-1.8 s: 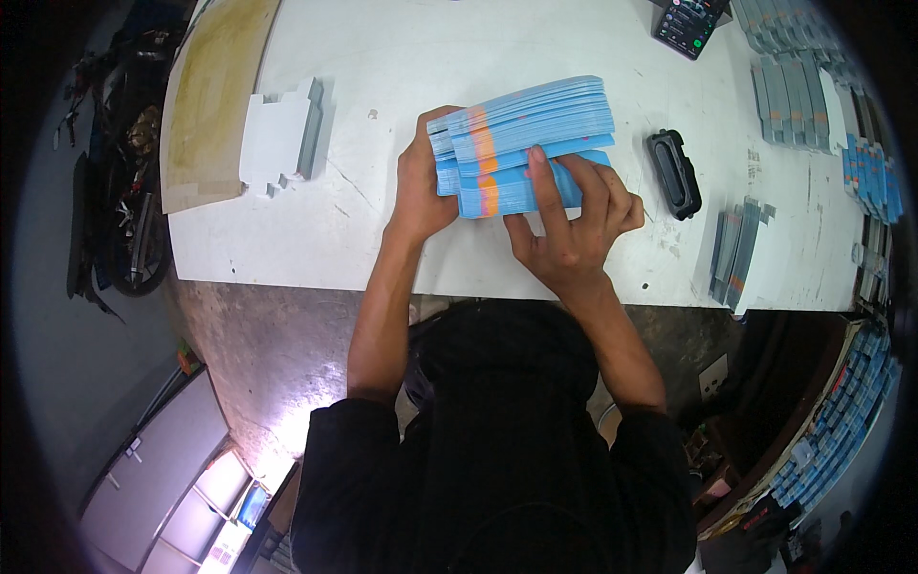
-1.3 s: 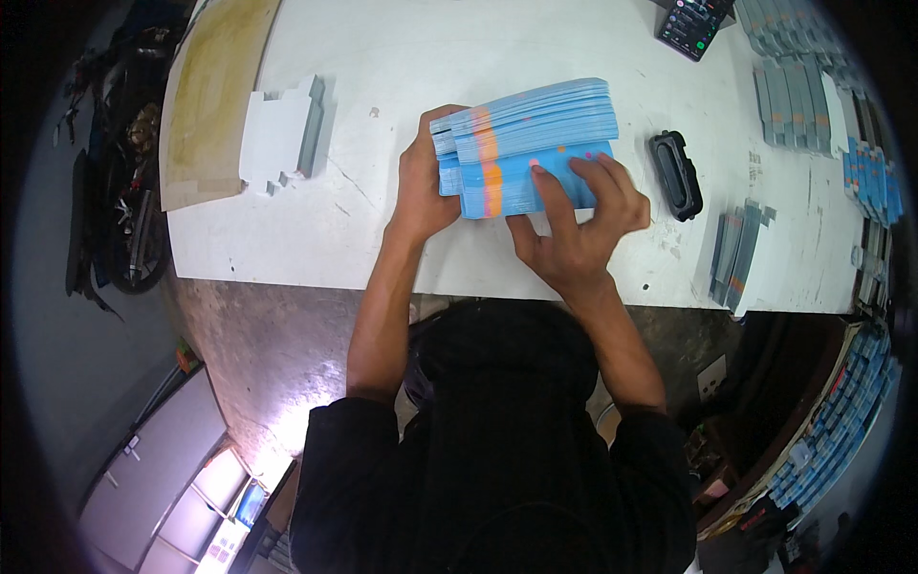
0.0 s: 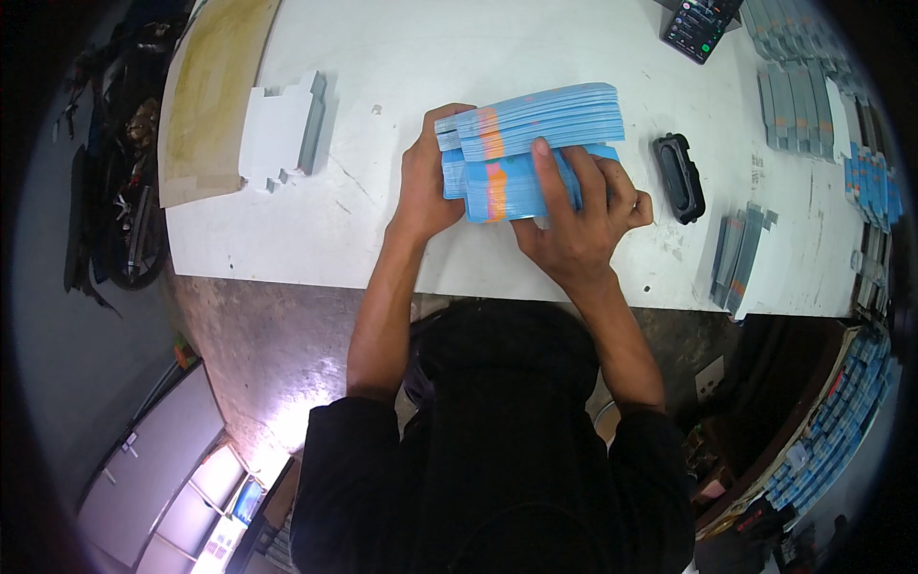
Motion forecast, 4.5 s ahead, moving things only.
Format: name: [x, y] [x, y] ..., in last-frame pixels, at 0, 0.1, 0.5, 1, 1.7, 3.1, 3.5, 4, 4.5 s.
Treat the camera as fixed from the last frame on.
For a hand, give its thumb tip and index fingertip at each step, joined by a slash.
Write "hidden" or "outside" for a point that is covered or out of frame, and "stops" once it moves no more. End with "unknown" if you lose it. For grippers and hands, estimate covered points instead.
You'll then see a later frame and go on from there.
stack of flat blue carton blanks: [528, 151] [529, 151] [528, 150] [528, 148] [520, 144] [339, 114] [277, 132] hidden hidden
stack of flat blue carton blanks with white backs: [281, 132] [281, 132] [281, 132] [281, 132] [281, 132] [281, 132] [281, 132] [282, 128] [506, 166]
left hand: [493, 165]/[468, 110] [495, 164]/[469, 110] [494, 165]/[469, 110] [494, 165]/[470, 109] [484, 161]/[465, 108] [314, 163]/[321, 162] [272, 174]/[273, 197] [267, 141]/[247, 152] [423, 176]/[419, 135]
right hand: [513, 192]/[534, 147] [513, 193]/[534, 144] [514, 194]/[536, 148] [515, 189]/[532, 143] [536, 191]/[527, 156] [812, 289]/[822, 272] [742, 282]/[756, 253] [635, 282]/[655, 245] [559, 267]/[582, 219]

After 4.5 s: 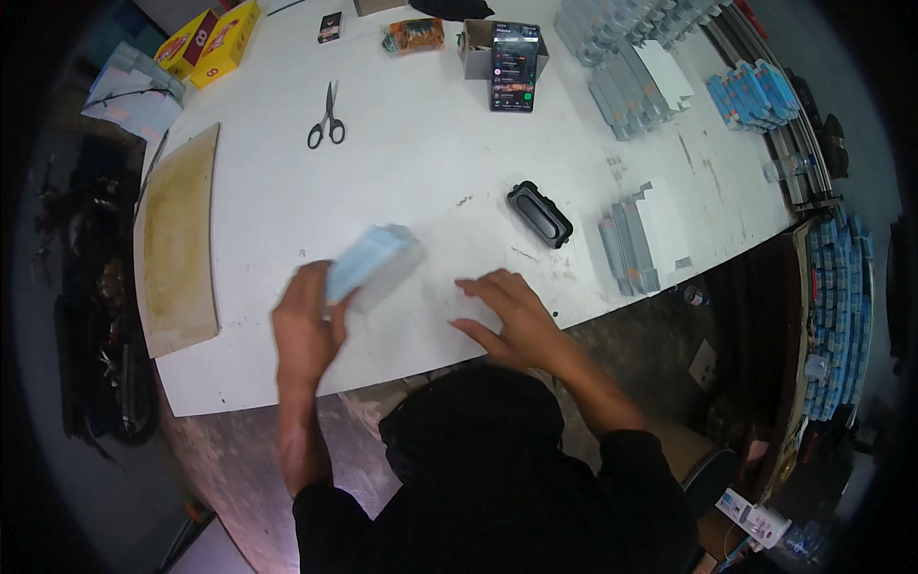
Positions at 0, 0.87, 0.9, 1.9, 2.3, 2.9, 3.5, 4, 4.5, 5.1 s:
stack of flat blue carton blanks with white backs: [370, 267] [384, 299] [384, 298] [401, 282] [396, 278] [395, 270] [394, 271] [394, 271] [396, 275] [394, 279]
left hand: [342, 294]/[328, 265] [381, 316]/[323, 288] [381, 315]/[325, 289] [395, 292]/[360, 271] stops
right hand: [462, 326]/[464, 283] [428, 296]/[426, 236] [428, 297]/[427, 238] [446, 275]/[428, 228] [449, 319]/[475, 276] [428, 317]/[436, 276] [420, 327]/[421, 287] stops

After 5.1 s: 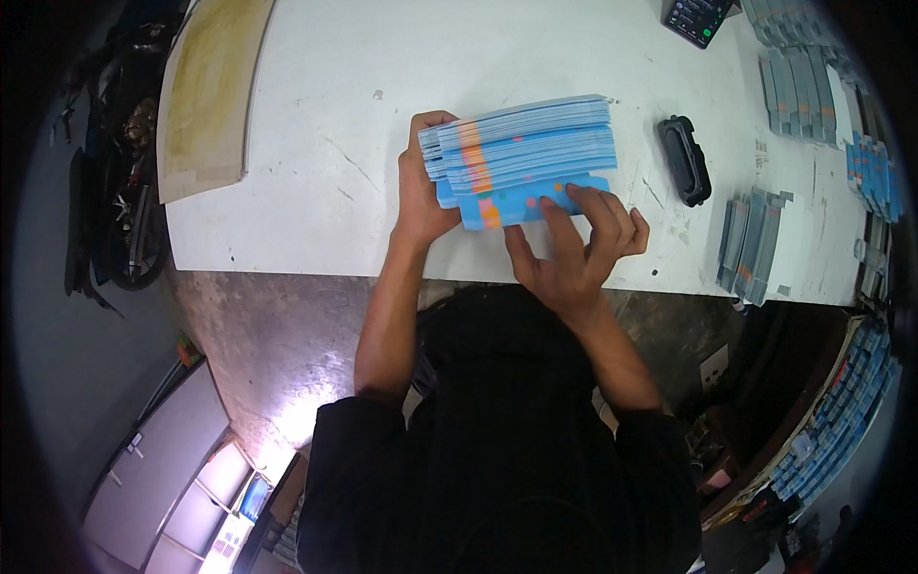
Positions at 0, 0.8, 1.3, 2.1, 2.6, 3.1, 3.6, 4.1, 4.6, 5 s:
right hand: [513, 225]/[546, 187] [511, 220]/[546, 180] [501, 211]/[532, 168] [506, 203]/[531, 157] [505, 210]/[542, 169] [499, 203]/[532, 157] [503, 205]/[532, 158] [505, 197]/[530, 151] [503, 205]/[533, 163] [505, 198]/[529, 151]

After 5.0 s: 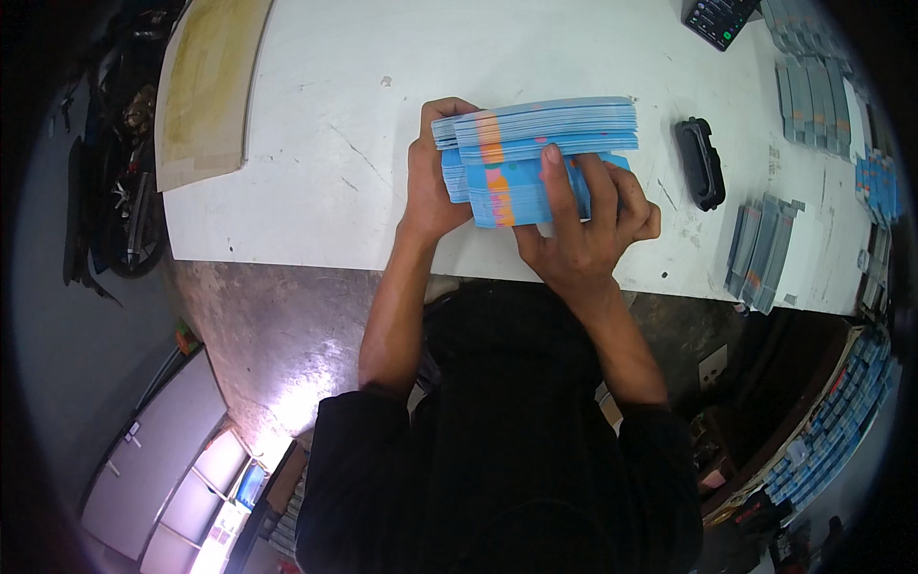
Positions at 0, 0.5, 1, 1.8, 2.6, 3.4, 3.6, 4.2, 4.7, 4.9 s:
stack of flat blue carton blanks with white backs: [535, 158] [537, 158] [535, 158] [533, 158] [537, 161] [529, 129] [528, 127] [527, 122] stops
bundle of white-backed carton blanks: hidden hidden hidden hidden hidden [815, 289] [804, 273] [751, 313] [639, 260] [639, 260]
left hand: [510, 166]/[473, 113] [510, 169]/[470, 111] [511, 165]/[469, 111] [508, 165]/[469, 111] [507, 168]/[463, 113] [478, 136]/[476, 124] [474, 134]/[474, 124] [478, 136]/[477, 125] stops
right hand: [517, 199]/[545, 153] [514, 204]/[553, 166] [518, 193]/[545, 143] [518, 196]/[546, 148] [527, 219]/[543, 167] [835, 306]/[835, 291] [829, 282]/[824, 274] [769, 308]/[776, 274] [603, 237]/[572, 197] [685, 246]/[702, 237]

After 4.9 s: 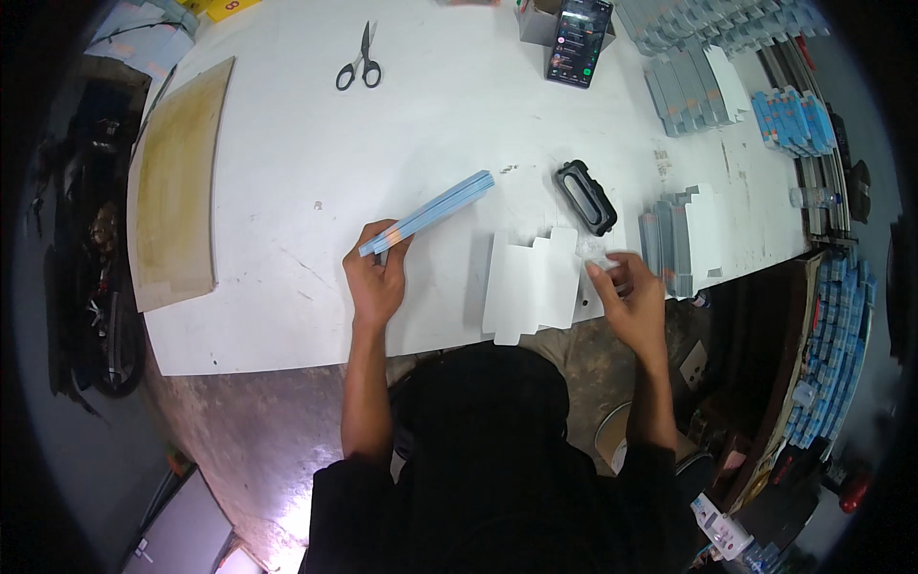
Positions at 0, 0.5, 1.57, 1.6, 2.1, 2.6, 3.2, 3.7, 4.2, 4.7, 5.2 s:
stack of flat blue carton blanks with white backs: [427, 212] [426, 216] [425, 213] [425, 213] [429, 209] [309, 224] [296, 219] stops
bundle of white-backed carton blanks: [532, 286] [552, 285] [706, 244] stops
tall stack of blue carton blanks: [143, 34] [143, 34] [143, 34] [143, 34] [143, 34] [143, 34] [143, 34] [143, 34] [152, 36] [146, 40] [138, 61]
left hand: [401, 236]/[398, 227] [398, 230]/[396, 223] [394, 230]/[389, 223] [395, 231]/[390, 223] [408, 227]/[404, 223] [322, 240]/[321, 239] [261, 106]/[262, 126] [274, 111]/[271, 131] [280, 112]/[277, 121] [294, 120]/[289, 130] [313, 116]/[299, 110]
right hand: [592, 270]/[609, 257] [570, 291]/[573, 291] [725, 235]/[729, 245] [726, 235]/[728, 244] [737, 246]/[743, 242] [455, 322]/[450, 291] [324, 178]/[311, 151] [203, 49]/[223, 17] [202, 56]/[214, 35] [192, 72]/[205, 49] [195, 108]/[204, 85]

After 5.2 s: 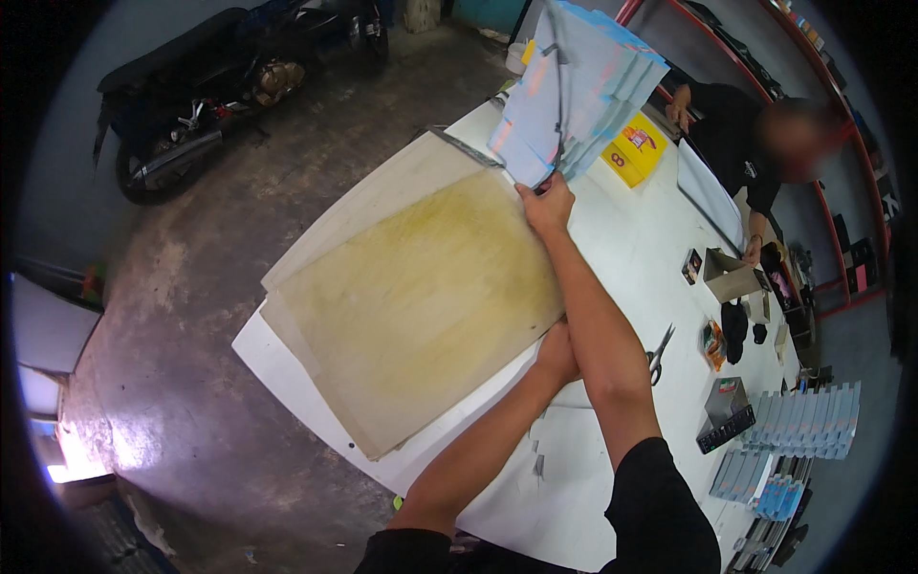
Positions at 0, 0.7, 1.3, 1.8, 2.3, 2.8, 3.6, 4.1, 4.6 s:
tall stack of blue carton blanks: [574, 98] [541, 123] [541, 155] stops
thick stack of blue printed carton blanks: hidden [557, 57] [555, 62] [590, 91] [633, 466] [584, 520] [568, 550] [569, 526] [568, 523]
left hand: [598, 347]/[592, 328] [588, 369]/[584, 351] [598, 365]/[588, 353] [597, 363]/[587, 349] [584, 345]/[578, 336] [619, 482]/[627, 467] [579, 555]/[572, 509] [565, 554]/[600, 494] [568, 551]/[596, 508]
right hand: [517, 186]/[541, 181] [493, 238]/[513, 226] [649, 67]/[628, 111] [682, 82]/[655, 101] [702, 487]/[687, 471] [632, 536]/[617, 527] outside [595, 558]/[636, 513] [585, 556]/[646, 518]

